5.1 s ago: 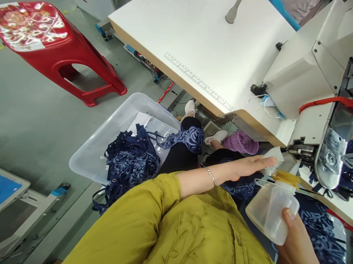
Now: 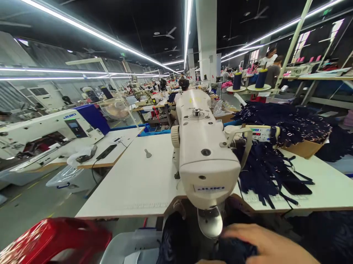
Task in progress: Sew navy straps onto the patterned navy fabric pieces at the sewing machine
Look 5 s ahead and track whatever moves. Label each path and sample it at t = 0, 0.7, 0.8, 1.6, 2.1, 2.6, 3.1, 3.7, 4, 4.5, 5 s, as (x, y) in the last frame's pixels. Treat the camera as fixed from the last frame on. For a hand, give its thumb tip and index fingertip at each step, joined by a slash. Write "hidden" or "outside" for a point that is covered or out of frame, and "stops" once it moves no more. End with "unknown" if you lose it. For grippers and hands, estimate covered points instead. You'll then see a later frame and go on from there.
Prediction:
patterned navy bra piece with straps: (234, 248) (220, 263) outside (233, 260) (234, 259) (230, 257) outside outside stops
right hand: (240, 252)/(228, 243) (216, 220)/(217, 221) (217, 217)/(217, 218) (221, 206)/(220, 207) (220, 205)/(219, 202) (221, 207)/(220, 208) (225, 229)/(215, 220) (224, 222)/(227, 219) (224, 221)/(223, 220) (229, 233)/(214, 224) (226, 226)/(220, 219)

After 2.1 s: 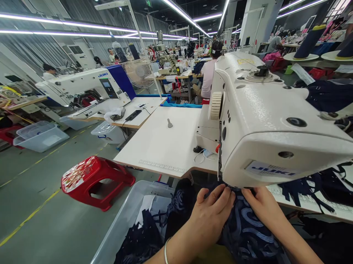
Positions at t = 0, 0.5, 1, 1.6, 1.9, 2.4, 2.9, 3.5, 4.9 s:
patterned navy bra piece with straps: (248, 230) (245, 228) (241, 233) (249, 237) (248, 237) (249, 236) (248, 237) (249, 236) (250, 226)
left hand: (225, 211)/(234, 194) (224, 211)/(234, 197) (226, 215)/(237, 206) (234, 215)/(237, 209) (233, 216)/(237, 210) (230, 212)/(237, 203) (231, 215)/(237, 206) (227, 211)/(237, 205) (227, 208)/(234, 196)
right hand: (242, 185)/(239, 182) (243, 187)/(240, 187) (245, 206)/(236, 196) (244, 200)/(246, 198) (244, 199)/(242, 197) (249, 210)/(235, 199) (246, 204)/(241, 196) (253, 208)/(236, 201) (243, 186)/(238, 186)

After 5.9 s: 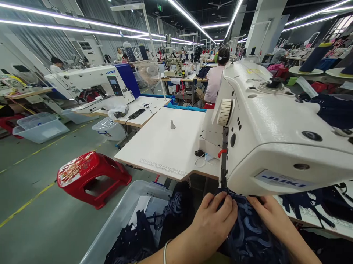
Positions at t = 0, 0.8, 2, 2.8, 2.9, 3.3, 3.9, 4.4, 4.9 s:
patterned navy bra piece with straps: (250, 233) (253, 240) (251, 240) (255, 253) (255, 253) (256, 256) (239, 224) (246, 236) (253, 238)
left hand: (231, 218)/(236, 204) (234, 229)/(241, 211) (244, 225)/(245, 207) (251, 227)/(248, 222) (249, 227)/(246, 224) (241, 230)/(247, 225) (232, 214)/(234, 207) (235, 222)/(240, 210) (247, 220)/(239, 200)
right hand: (247, 194)/(240, 188) (250, 194)/(251, 198) (246, 198)/(246, 193) (255, 226)/(259, 224) (256, 227)/(260, 227) (258, 233)/(257, 234) (238, 204)/(235, 201) (244, 192)/(238, 186) (242, 185)/(233, 181)

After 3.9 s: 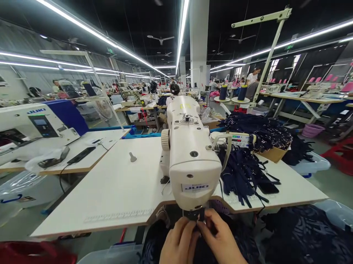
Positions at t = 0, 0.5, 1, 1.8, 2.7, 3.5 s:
patterned navy bra piece with straps: (203, 246) (211, 256) (217, 254) (220, 250) (217, 246) (220, 249)
left hand: (194, 238)/(197, 228) (201, 246)/(203, 229) (208, 237)/(201, 218) (210, 233)/(201, 216) (211, 232)/(200, 217) (211, 237)/(202, 222)
right hand: (201, 223)/(198, 222) (202, 207)/(200, 203) (203, 201)/(196, 200) (204, 196)/(198, 201) (197, 199)/(195, 194) (202, 200)/(198, 198)

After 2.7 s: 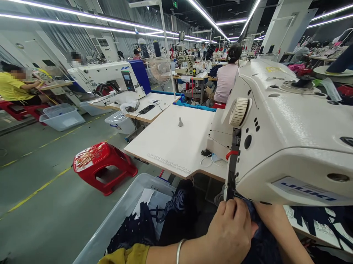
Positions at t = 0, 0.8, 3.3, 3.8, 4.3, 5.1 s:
patterned navy bra piece with straps: (262, 241) (263, 244) (247, 236) (251, 258) (247, 261) outside
left hand: (258, 224)/(245, 203) (255, 228)/(247, 209) (179, 183)/(179, 183) (245, 231)/(246, 227) (237, 231)/(243, 242) (253, 242)/(243, 238)

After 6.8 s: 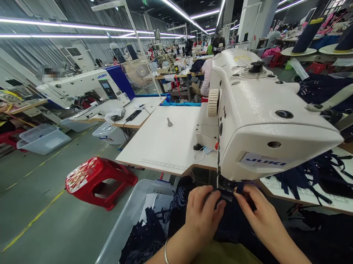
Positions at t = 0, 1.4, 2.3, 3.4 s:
patterned navy bra piece with straps: (233, 220) (247, 220) (244, 218) (246, 230)
left hand: (220, 203)/(221, 196) (237, 203)/(235, 187) (230, 207)/(239, 199) (247, 217)/(239, 197)
right hand: (237, 194)/(236, 195) (238, 173)/(234, 172) (242, 185)/(244, 192) (246, 202)/(244, 208)

